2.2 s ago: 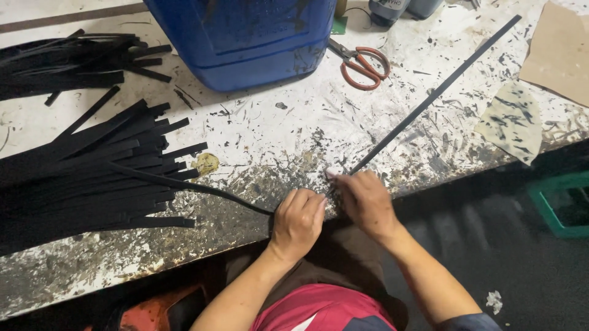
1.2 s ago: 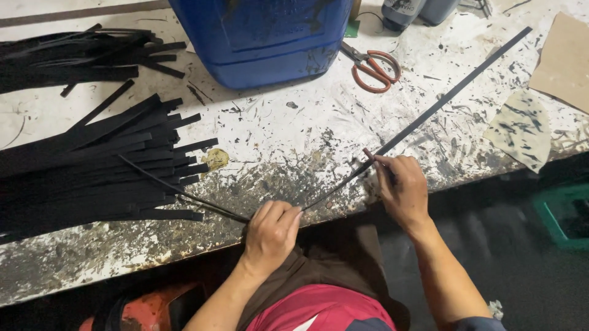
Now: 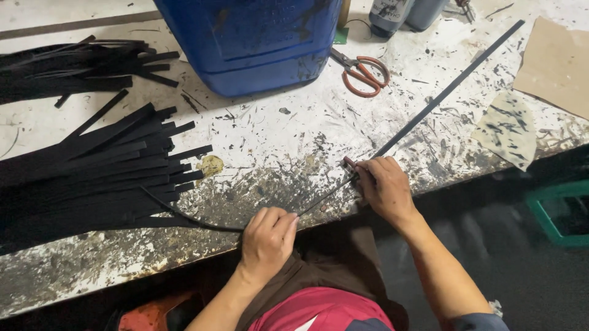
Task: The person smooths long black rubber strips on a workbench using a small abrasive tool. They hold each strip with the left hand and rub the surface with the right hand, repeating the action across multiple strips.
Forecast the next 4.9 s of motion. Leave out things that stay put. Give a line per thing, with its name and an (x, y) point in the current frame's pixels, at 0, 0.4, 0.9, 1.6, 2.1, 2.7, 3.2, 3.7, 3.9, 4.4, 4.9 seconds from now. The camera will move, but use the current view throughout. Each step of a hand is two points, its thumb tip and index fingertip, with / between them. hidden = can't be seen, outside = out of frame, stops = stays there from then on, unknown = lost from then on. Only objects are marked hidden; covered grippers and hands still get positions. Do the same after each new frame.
long black rubber strip: (352, 178) (368, 159) (364, 161) (376, 148) (380, 147) (379, 151) (392, 145) (390, 145) (384, 146) (387, 147) (399, 131)
small reddish-brown abrasive stick: (352, 165) (340, 175) (333, 177) (318, 188) (326, 185) (360, 157) (342, 172) (308, 201) (349, 166) (362, 158) (329, 179)
left hand: (296, 220)/(296, 216) (314, 209)/(313, 209) (314, 209)/(311, 209) (317, 211)/(316, 210) (321, 205)/(318, 207) (310, 219)/(308, 213) (312, 212)/(310, 212) (311, 212)/(309, 212) (311, 213)/(308, 213) (294, 223)/(291, 220) (313, 212)/(311, 212)
right hand: (358, 170)/(359, 168) (345, 180)/(345, 180) (342, 184)/(338, 181) (328, 196)/(326, 193) (334, 191)/(332, 188) (367, 161)/(368, 160) (350, 179)/(350, 178) (325, 204)/(322, 201) (356, 172)/(359, 171) (371, 167)/(371, 160) (337, 185)/(335, 182)

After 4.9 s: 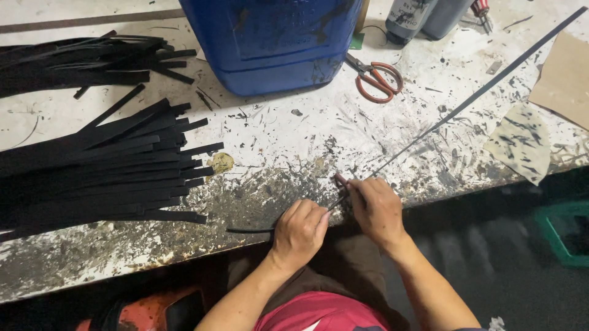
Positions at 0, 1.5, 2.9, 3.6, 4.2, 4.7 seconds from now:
long black rubber strip: (419, 137) (419, 141) (438, 147) (436, 135) (451, 123) (444, 122)
small reddish-brown abrasive stick: (343, 181) (379, 160) (363, 177) (374, 161) (337, 185) (327, 188)
left hand: (327, 214)/(324, 213) (328, 215)/(324, 216) (308, 221)/(306, 221) (310, 221)/(306, 222) (308, 223)/(305, 219) (297, 226)/(295, 226)
right hand: (351, 188)/(349, 185) (386, 164)/(386, 165) (371, 183)/(371, 183) (380, 165)/(380, 166) (343, 190)/(343, 188) (335, 194)/(334, 193)

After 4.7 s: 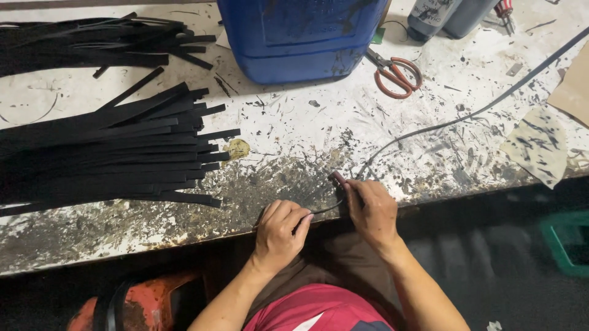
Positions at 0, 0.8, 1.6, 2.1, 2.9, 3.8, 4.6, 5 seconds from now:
long black rubber strip: (465, 118) (466, 117) (465, 116) (468, 117) (475, 115) (453, 115) (439, 120) (440, 115)
small reddish-brown abrasive stick: (341, 179) (344, 180) (339, 188) (315, 201) (336, 186) (340, 166) (339, 164) (334, 182)
left hand: (310, 215)/(308, 214) (314, 214)/(312, 215) (314, 213)/(311, 214) (313, 213)/(310, 215) (314, 215)/(311, 215) (287, 221)/(298, 214) (274, 228)/(285, 222) (298, 207)/(298, 205)
right hand: (348, 186)/(347, 185) (350, 184)/(352, 186) (344, 193)/(345, 194) (322, 208)/(325, 209) (344, 192)/(342, 191) (349, 170)/(347, 169) (346, 168)/(345, 166) (341, 187)/(339, 178)

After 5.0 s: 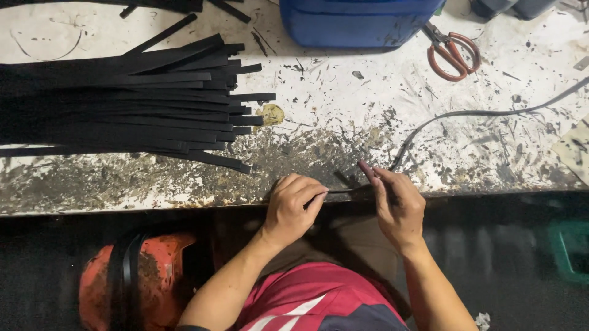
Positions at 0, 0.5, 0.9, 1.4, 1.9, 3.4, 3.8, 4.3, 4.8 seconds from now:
long black rubber strip: (506, 113) (504, 103) (503, 101) (505, 103) (512, 107) (519, 99) (510, 96) (518, 96) (534, 98)
small reddish-brown abrasive stick: (367, 171) (354, 171) (334, 176) (331, 180) (341, 180) (359, 166) (331, 178) (398, 133) (390, 143)
left hand: (324, 193)/(326, 190) (329, 190)/(328, 181) (330, 189)/(325, 184) (330, 192)/(327, 183) (334, 190)/(332, 181) (336, 191)/(339, 189) (333, 187)/(330, 186) (336, 188)/(341, 181) (337, 193)/(336, 174)
right hand: (374, 178)/(373, 168) (357, 181)/(356, 172) (340, 186)/(338, 179) (337, 192)/(335, 186) (343, 187)/(343, 183) (366, 173)/(365, 171) (342, 188)/(341, 184) (403, 140)/(403, 139) (399, 149)/(390, 147)

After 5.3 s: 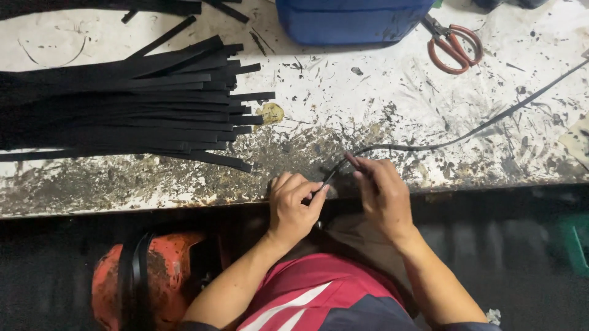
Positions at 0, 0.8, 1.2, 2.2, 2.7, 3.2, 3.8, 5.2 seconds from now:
long black rubber strip: (492, 120) (470, 119) (468, 119) (489, 114) (499, 109) (496, 96) (493, 89) (493, 84)
small reddish-brown abrasive stick: (352, 161) (329, 166) (312, 187) (335, 166) (342, 164) (342, 164) (354, 158) (319, 182)
left hand: (327, 187)/(321, 187) (312, 192)/(312, 193) (310, 195)/(311, 196) (323, 192)/(317, 187) (321, 200)/(318, 208) (321, 202)/(319, 201) (313, 208)/(310, 213) (310, 207)/(307, 208)
right hand: (356, 171)/(356, 161) (336, 180)/(330, 175) (325, 194)/(317, 190) (343, 171)/(340, 169) (348, 173)/(343, 163) (349, 174)/(340, 161) (361, 167)/(358, 159) (328, 188)/(327, 182)

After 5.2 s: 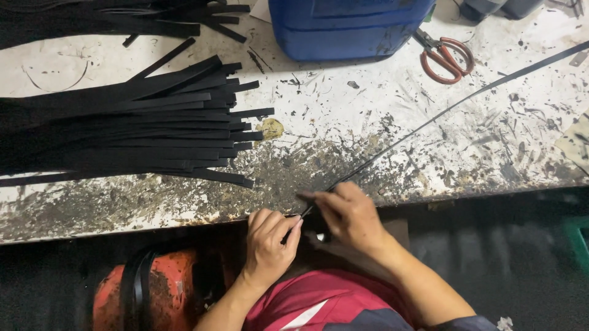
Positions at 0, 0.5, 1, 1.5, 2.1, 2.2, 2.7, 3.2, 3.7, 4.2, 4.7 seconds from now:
long black rubber strip: (469, 97) (469, 101) (460, 91) (453, 93) (449, 98) (450, 100) (446, 103) (443, 109) (436, 114) (427, 122) (425, 122)
small reddish-brown abrasive stick: (309, 196) (331, 183) (329, 176) (309, 192) (304, 199) (331, 175) (327, 179) (314, 187) (337, 170) (336, 169) (326, 176)
left hand: (301, 221)/(298, 222) (308, 214)/(305, 218) (295, 221)/(292, 222) (311, 209)/(307, 212) (302, 209)/(298, 224) (309, 211)/(303, 219) (317, 210)/(312, 214) (307, 213)/(304, 216) (305, 212)/(301, 217) (304, 214)/(300, 217) (301, 216)/(299, 219)
right hand: (319, 201)/(317, 195) (338, 192)/(329, 181) (338, 184)/(337, 177) (320, 198)/(316, 193) (310, 206)/(307, 197) (338, 183)/(334, 172) (334, 189)/(331, 179) (322, 196)/(321, 186) (346, 179)/(342, 170) (340, 179)/(335, 167) (332, 186)/(324, 176)

